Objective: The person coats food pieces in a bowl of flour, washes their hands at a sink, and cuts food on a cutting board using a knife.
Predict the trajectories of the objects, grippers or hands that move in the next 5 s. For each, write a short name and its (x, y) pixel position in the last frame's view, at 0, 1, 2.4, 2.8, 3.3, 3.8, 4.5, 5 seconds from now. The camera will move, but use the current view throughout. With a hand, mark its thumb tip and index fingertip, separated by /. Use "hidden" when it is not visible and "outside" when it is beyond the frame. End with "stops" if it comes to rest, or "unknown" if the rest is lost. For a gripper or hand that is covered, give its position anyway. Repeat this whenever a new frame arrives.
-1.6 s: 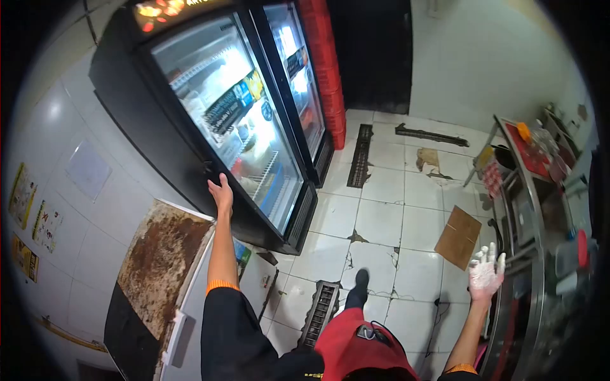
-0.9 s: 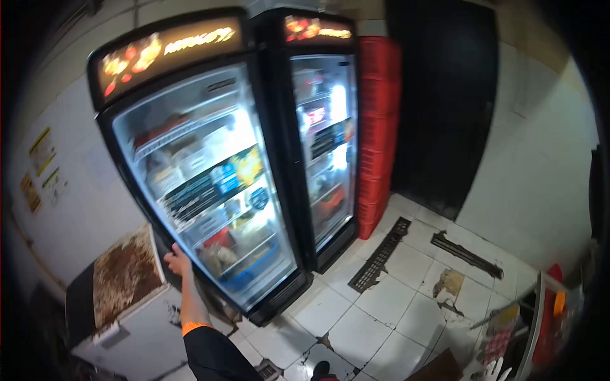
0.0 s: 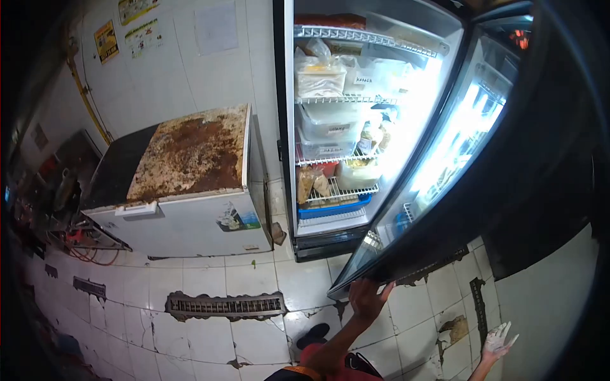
glass fridge door with black frame: (457, 162) (298, 186) hidden hidden hidden hidden hidden hidden
left hand: (391, 280)/(382, 279) (156, 322)/(149, 318) (44, 308)/(46, 310) unknown
right hand: (516, 332)/(511, 320) (341, 345)/(318, 335) (36, 248)/(36, 252) (31, 245)/(32, 248) (35, 244)/(35, 247) (33, 246)/(34, 247) (33, 257)/(35, 258) (33, 258)/(35, 258)

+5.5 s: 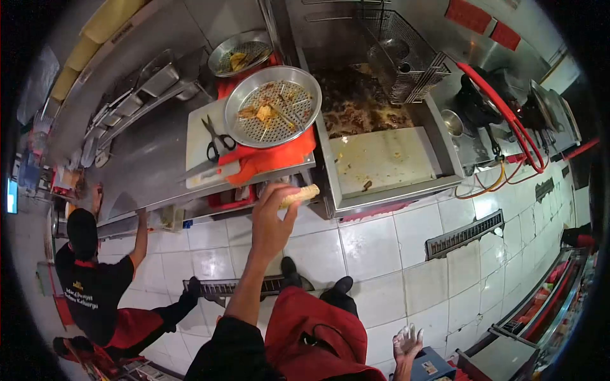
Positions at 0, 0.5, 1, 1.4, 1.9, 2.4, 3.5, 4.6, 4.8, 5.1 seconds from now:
left hand: (294, 208)/(292, 195) (270, 186)/(265, 180) (272, 189)/(273, 182) (274, 188)/(274, 181) (270, 189)/(271, 182) (351, 123)/(355, 116) (291, 203)/(290, 195) (563, 277)/(563, 289) unknown
right hand: (423, 328)/(413, 324) (402, 321)/(391, 317) (396, 322)/(384, 318) (396, 324)/(383, 321) (394, 323)/(381, 320) (393, 332)/(381, 327) (395, 338)/(386, 332) (450, 350)/(439, 343) unknown

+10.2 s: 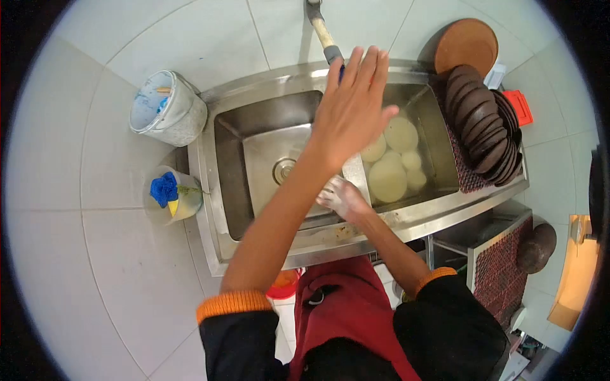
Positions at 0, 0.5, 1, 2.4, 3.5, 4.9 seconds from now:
short green hose: (340, 144) (339, 160) hidden (346, 119) (324, 136) (320, 145)
left hand: (392, 116)/(382, 71) (390, 155)/(374, 129) (350, 137)/(341, 110) (345, 113)/(329, 132) (331, 121)/(325, 130) (319, 140)/(316, 135)
right hand: (336, 174)/(325, 173) (325, 140)/(311, 138) (280, 150)/(279, 152) (290, 158)/(291, 153) (279, 187)/(273, 179) (277, 176)/(271, 166)

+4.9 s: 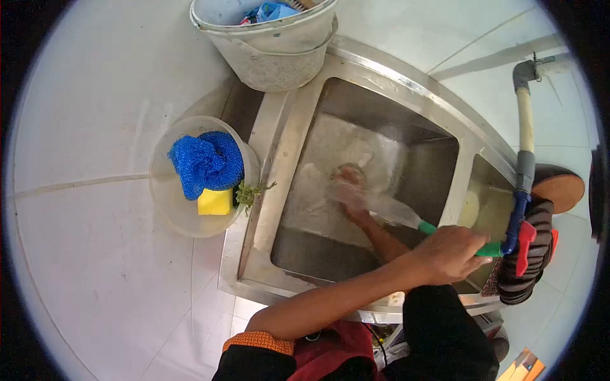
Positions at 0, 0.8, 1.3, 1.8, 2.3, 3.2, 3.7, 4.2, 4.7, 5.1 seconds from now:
short green hose: (462, 242) (465, 252) (478, 235) (462, 218) (497, 243) (472, 266) (469, 263) (466, 270) (469, 260) (470, 252)
left hand: (484, 261)/(477, 244) (490, 271)/(480, 254) (463, 240)/(452, 228) (420, 189)/(422, 190) (496, 265)/(486, 252) (483, 284)/(450, 277) (478, 284)/(446, 279) (466, 290)/(441, 280) (471, 286)/(443, 270) (468, 281)/(453, 259)
right hand: (344, 189)/(343, 172) (371, 244)/(365, 224) (434, 212)/(420, 204) (431, 199)/(420, 192) (482, 275)/(489, 281) (397, 200)/(384, 189) (311, 293)/(305, 273) (307, 212)/(314, 186) (391, 217)/(383, 206) (374, 218)/(385, 199)

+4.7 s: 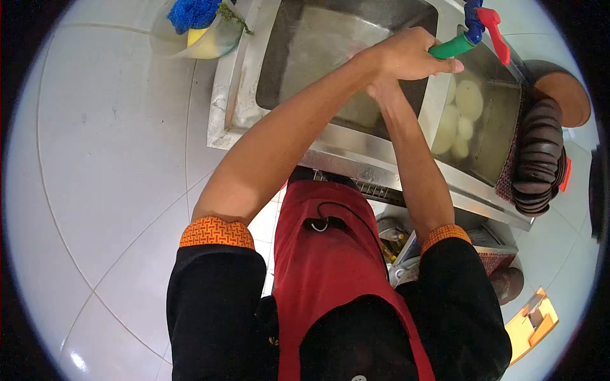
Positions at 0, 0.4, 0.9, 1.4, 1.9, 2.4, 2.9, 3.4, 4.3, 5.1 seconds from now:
red tap handle: (494, 32) (494, 32) (494, 32) (494, 32) (494, 32) (494, 32) (494, 32) (494, 32) (538, 60) (530, 35)
short green hose: (450, 49) (451, 48) (454, 46) (453, 47) (457, 46) (461, 46) (465, 45) (448, 42) (447, 51) (442, 39)
left hand: (464, 76)/(430, 73) (460, 76)/(441, 69) (437, 50)/(421, 55) (407, 28)/(415, 40) (409, 30)/(419, 38) (391, 30)/(404, 32) (389, 28)/(394, 35) (419, 30)/(405, 48) (527, 58)/(525, 48) (528, 39)/(515, 15)
right hand: (368, 45)/(360, 41) (355, 54)/(364, 40) (388, 55)/(388, 49) (412, 44)/(409, 44) (412, 34)/(416, 32) (398, 39)/(393, 39) (401, 42)/(391, 40) (405, 42)/(412, 42) (404, 54)/(409, 52) (441, 80)/(429, 73)

